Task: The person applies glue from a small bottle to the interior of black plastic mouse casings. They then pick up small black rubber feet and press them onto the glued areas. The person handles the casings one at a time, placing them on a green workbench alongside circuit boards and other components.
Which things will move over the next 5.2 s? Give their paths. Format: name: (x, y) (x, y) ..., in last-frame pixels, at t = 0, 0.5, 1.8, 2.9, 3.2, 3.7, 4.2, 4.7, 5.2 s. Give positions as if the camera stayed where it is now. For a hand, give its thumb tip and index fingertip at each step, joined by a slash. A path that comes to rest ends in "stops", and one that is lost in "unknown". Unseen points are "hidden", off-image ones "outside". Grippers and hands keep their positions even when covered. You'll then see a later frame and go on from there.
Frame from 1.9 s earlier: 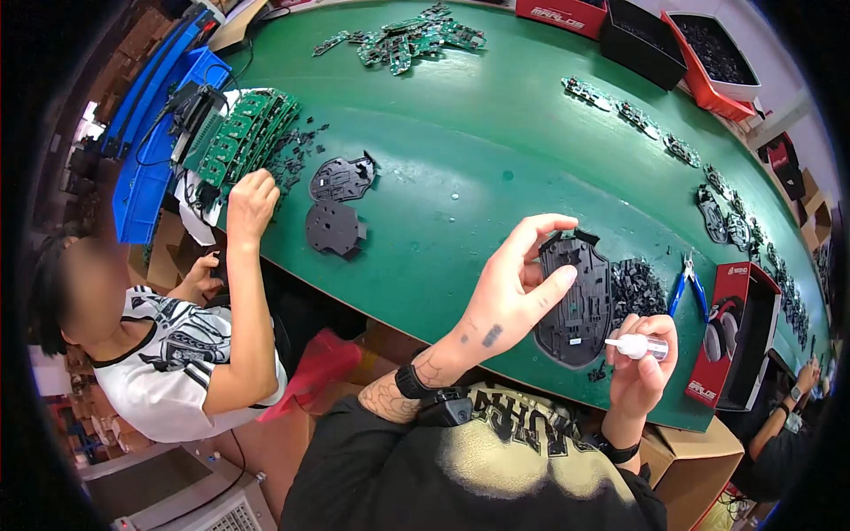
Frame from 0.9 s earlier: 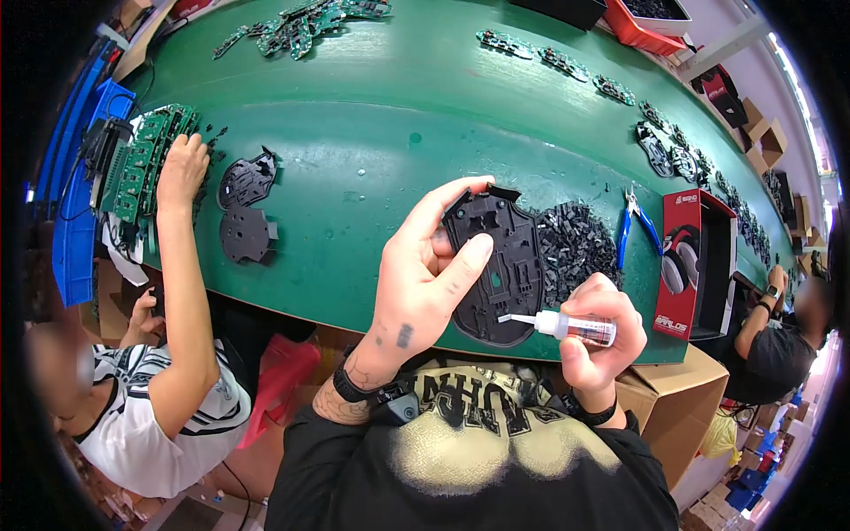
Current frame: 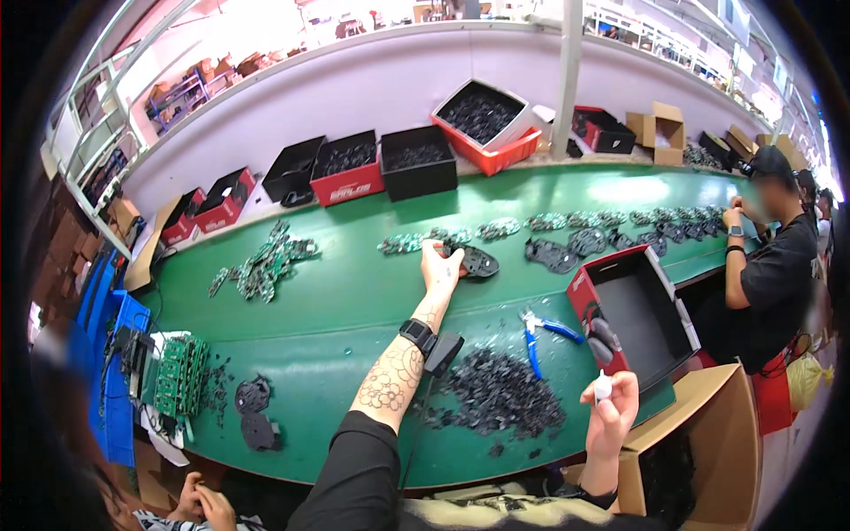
black mouse casing: (471, 262) (527, 251) stops
small glue bottle: (603, 388) (610, 388) (305, 387) (321, 390) stops
bunch of black mouse casings: hidden hidden hidden (654, 452) (641, 457) (643, 448) (649, 454) (727, 440) (775, 427)
left hand: (462, 249)/(442, 242) (494, 250)/(465, 241) (305, 386)/(288, 371) (660, 452)/(652, 450) (665, 445)/(653, 440) (653, 427)/(633, 415) (666, 438)/(655, 419) (726, 482)/(732, 445) (756, 502)/(790, 444)
right hand: (603, 401)/(613, 382) (607, 400)/(609, 373) (626, 444)/(644, 431) (667, 441)/(636, 440) (669, 424)/(641, 419) (657, 431)/(640, 419) (660, 431)/(644, 417) (737, 463)/(731, 433) (786, 456)/(783, 418)

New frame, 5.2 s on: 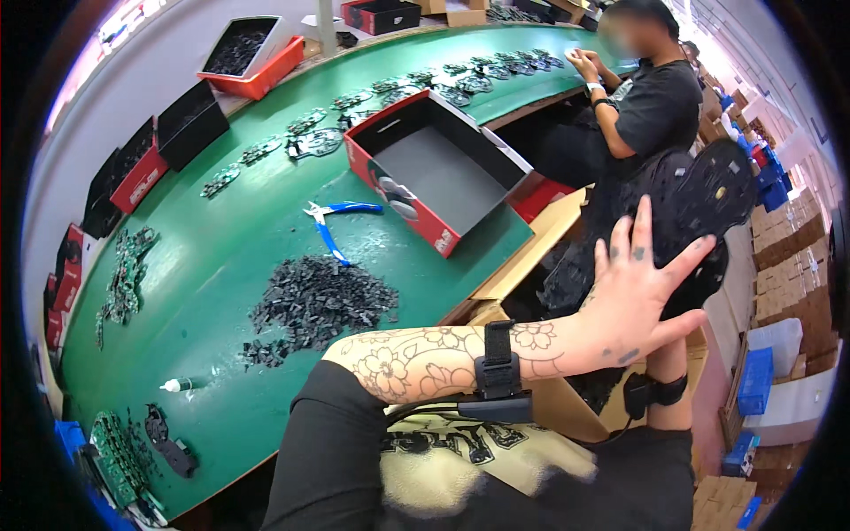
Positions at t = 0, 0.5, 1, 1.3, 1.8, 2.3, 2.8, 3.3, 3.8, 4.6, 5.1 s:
bunch of black mouse casings: (664, 219) (473, 96) (429, 144) (403, 174) stops
black mouse casing: hidden hidden (407, 291) (400, 307) (382, 166) (230, 296) (253, 416) (282, 387) (282, 381) stops
few black mouse casings: hidden (442, 274) (442, 274) (442, 274) (420, 282) (459, 176) hidden hidden hidden hidden hidden
left hand: (694, 316)/(704, 238) (526, 163)/(491, 103) (452, 186)/(431, 151) (405, 325)/(411, 268) (373, 182)/(389, 147) (185, 243)/(266, 205) (225, 404)/(231, 375) (271, 391)/(273, 377) (277, 378)/(284, 364) (278, 369)/(282, 348) (279, 368)/(281, 347)
right hand: (706, 254)/(675, 211) (521, 95)/(482, 99) (469, 152)/(472, 128) (475, 261)/(500, 228) (469, 279)/(471, 252) (511, 131)/(496, 113) (441, 338)/(439, 330) (403, 342)/(406, 336) (408, 335)/(410, 328) (327, 386)/(309, 379) (330, 389)/(326, 384)

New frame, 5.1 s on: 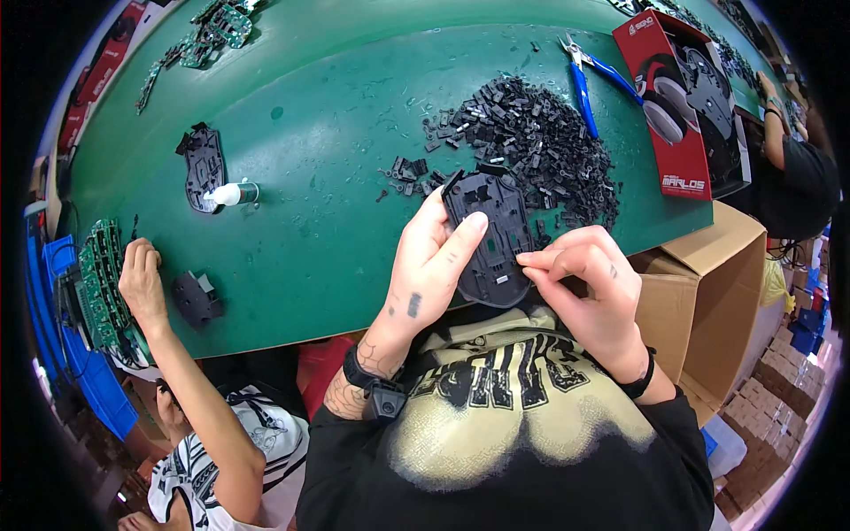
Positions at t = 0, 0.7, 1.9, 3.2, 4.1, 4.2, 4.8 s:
black mouse casing: (489, 236) (445, 235) (472, 241) (467, 236) (526, 135) (531, 131) (570, 61)
left hand: (481, 216)/(484, 184) (435, 220)/(433, 185) (463, 221)/(469, 189) (467, 216)/(468, 176) (557, 148)/(524, 53) (561, 147)/(530, 52) (559, 15)/outside
right hand: (537, 275)/(554, 274) (593, 224)/(595, 213) (547, 267)/(536, 252) (607, 261)/(604, 246) (593, 132)/(587, 115) (595, 129)/(582, 107) (666, 190)/(661, 174)

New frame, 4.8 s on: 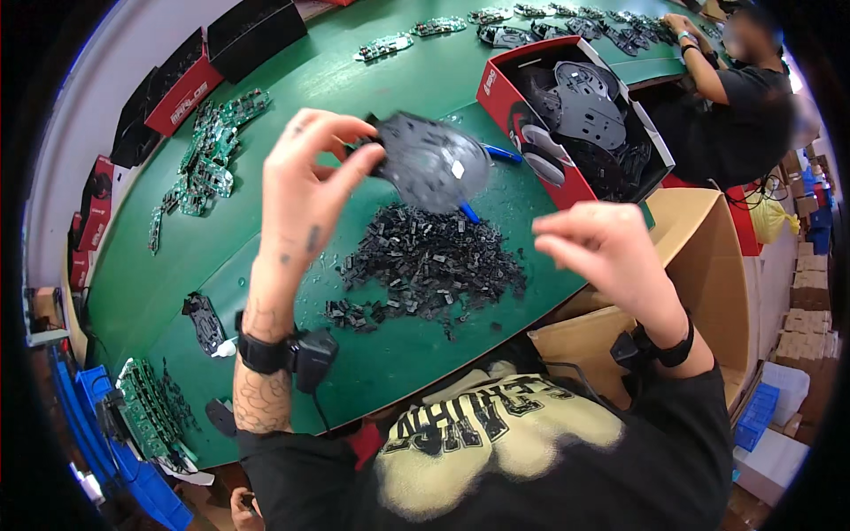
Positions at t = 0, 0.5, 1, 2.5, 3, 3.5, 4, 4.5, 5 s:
black mouse casing: (428, 162) (439, 68) hidden (496, 44) stops
black mouse casing: hidden hidden hidden (452, 294) (389, 313) (378, 313) (392, 303) (434, 271) (431, 35)
left hand: (376, 150)/(370, 132) (422, 74)/(409, 72) (542, 61)/(552, 44) (452, 270)/(438, 250) (385, 282)/(363, 251) (400, 294)/(344, 259) (430, 280)/(388, 236) (438, 266)/(413, 207) (376, 122)/(369, 111)
right hand: (542, 250)/(538, 233) (528, 260)/(529, 252) (518, 267)/(519, 258) (511, 313)/(504, 301) (504, 320)/(509, 302) (495, 303)/(495, 294) (461, 241)/(454, 230) (469, 238)/(447, 224) (539, 206)/(546, 170)

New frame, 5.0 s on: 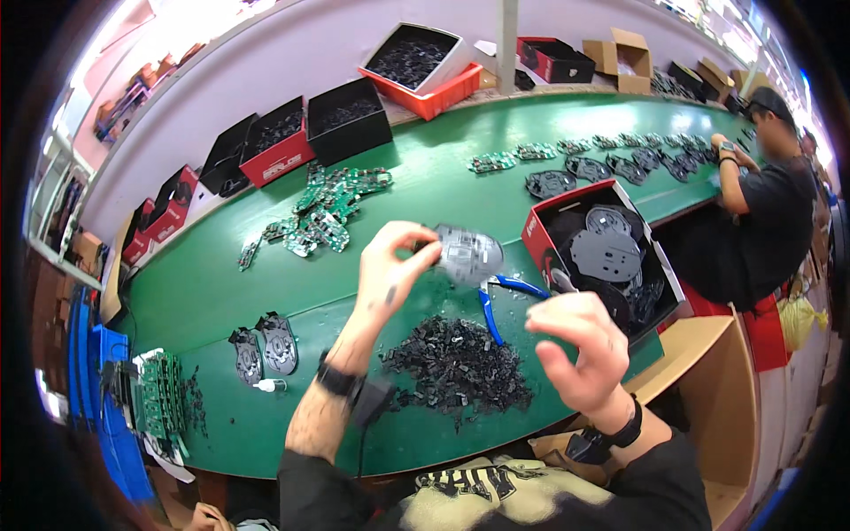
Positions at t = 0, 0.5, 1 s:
black mouse casing: (465, 255) (492, 196) (493, 196)
left hand: (436, 250)/(432, 239) (490, 198)/(476, 187) (332, 211)/(336, 184)
right hand: (535, 342)/(539, 319) (504, 365)/(491, 348) (511, 374)/(498, 362)

